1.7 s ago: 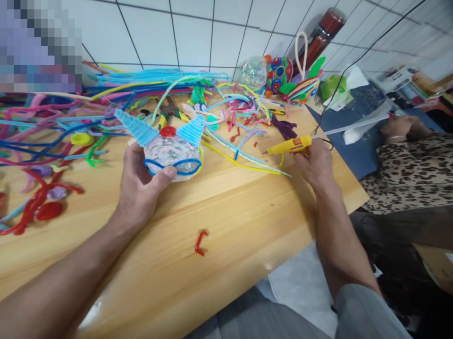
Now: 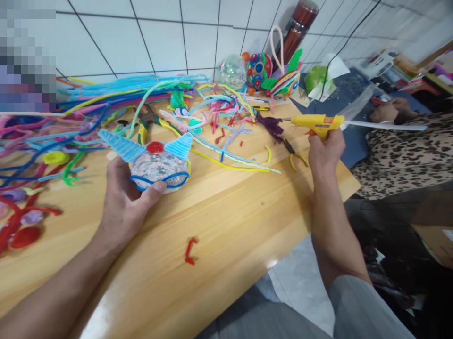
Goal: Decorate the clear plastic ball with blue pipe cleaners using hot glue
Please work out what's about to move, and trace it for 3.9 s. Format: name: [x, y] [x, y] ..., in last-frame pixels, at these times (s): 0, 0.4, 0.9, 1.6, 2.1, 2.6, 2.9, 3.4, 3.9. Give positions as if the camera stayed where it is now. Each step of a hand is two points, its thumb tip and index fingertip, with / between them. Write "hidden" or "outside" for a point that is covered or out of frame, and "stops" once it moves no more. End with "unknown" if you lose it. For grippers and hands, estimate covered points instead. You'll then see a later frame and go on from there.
clear plastic ball with blue pipe-cleaner ears and glasses: [160, 169] [160, 168] [161, 168] [154, 167] [165, 170] [165, 170] [170, 166] [178, 161] [179, 160]
yellow hot glue gun: [322, 123] [318, 126] [314, 129] stops
left hand: [170, 190]/[138, 153] [168, 186]/[139, 153] [170, 184]/[143, 155] [159, 181]/[139, 153] [160, 193]/[149, 153] [166, 184]/[151, 159] [171, 192]/[160, 162] [175, 190]/[161, 155] [179, 191]/[162, 154]
right hand: [311, 138]/[314, 130] [310, 138]/[316, 132] [307, 143]/[318, 140] [189, 168]/[194, 154] [183, 179]/[192, 163] [178, 193]/[188, 159] [186, 181]/[194, 155] [193, 171]/[196, 155] [194, 170]/[195, 155]

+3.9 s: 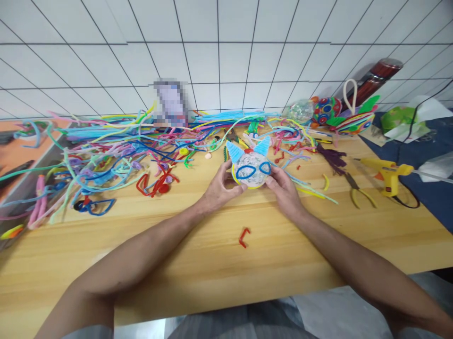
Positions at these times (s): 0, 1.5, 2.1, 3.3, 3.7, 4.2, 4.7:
right hand: [264, 176]/[261, 167] [258, 183]/[259, 170] [259, 182]/[259, 171] [263, 177]/[260, 173] [262, 176]/[258, 170] [260, 178]/[256, 168] [254, 180]/[253, 169]

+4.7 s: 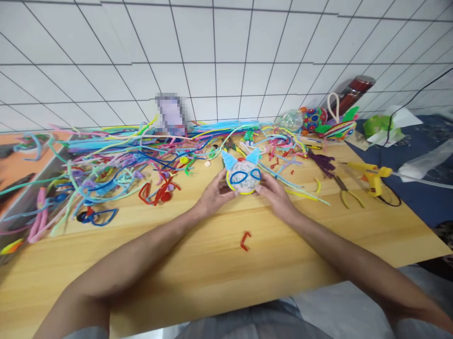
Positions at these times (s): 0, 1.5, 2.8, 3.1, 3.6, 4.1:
right hand: [253, 185]/[251, 175] [251, 189]/[252, 173] [251, 188]/[253, 172] [253, 184]/[253, 173] [253, 183]/[260, 169] [256, 182]/[254, 175]

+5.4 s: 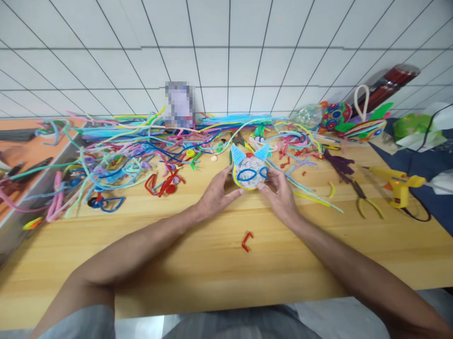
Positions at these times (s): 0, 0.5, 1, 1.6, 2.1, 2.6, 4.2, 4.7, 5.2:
clear plastic ball with blue pipe-cleaner ears and glasses: [251, 172] [246, 148] stops
left hand: [243, 191]/[237, 164] [243, 162]/[238, 143] [240, 167]/[232, 146] [234, 163]/[235, 148] [239, 163]/[232, 143] [240, 162]/[234, 143] [315, 269]/[314, 249] unknown
right hand: [256, 182]/[263, 169] [250, 155]/[254, 146] [249, 158]/[256, 145] [253, 162]/[255, 143] [251, 163]/[255, 142] [251, 161]/[255, 142] [252, 193]/[244, 191] [252, 193]/[248, 193] unknown

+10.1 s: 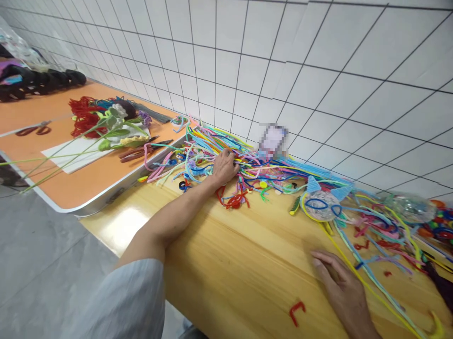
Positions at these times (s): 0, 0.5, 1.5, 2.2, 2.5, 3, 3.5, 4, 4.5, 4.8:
left hand: [236, 163]/[235, 159] [238, 163]/[235, 156] [237, 164]/[235, 155] [239, 164]/[235, 156] [238, 163]/[232, 146] [238, 164]/[233, 152] stops
right hand: [314, 258]/[309, 256] [285, 221]/[281, 218] [241, 150]/[238, 150] [242, 147]/[237, 147] [237, 151]/[232, 150] [242, 151]/[239, 149] [242, 147]/[240, 146] [247, 144]/[245, 143] [256, 163]/[254, 167] [251, 165]/[250, 166]

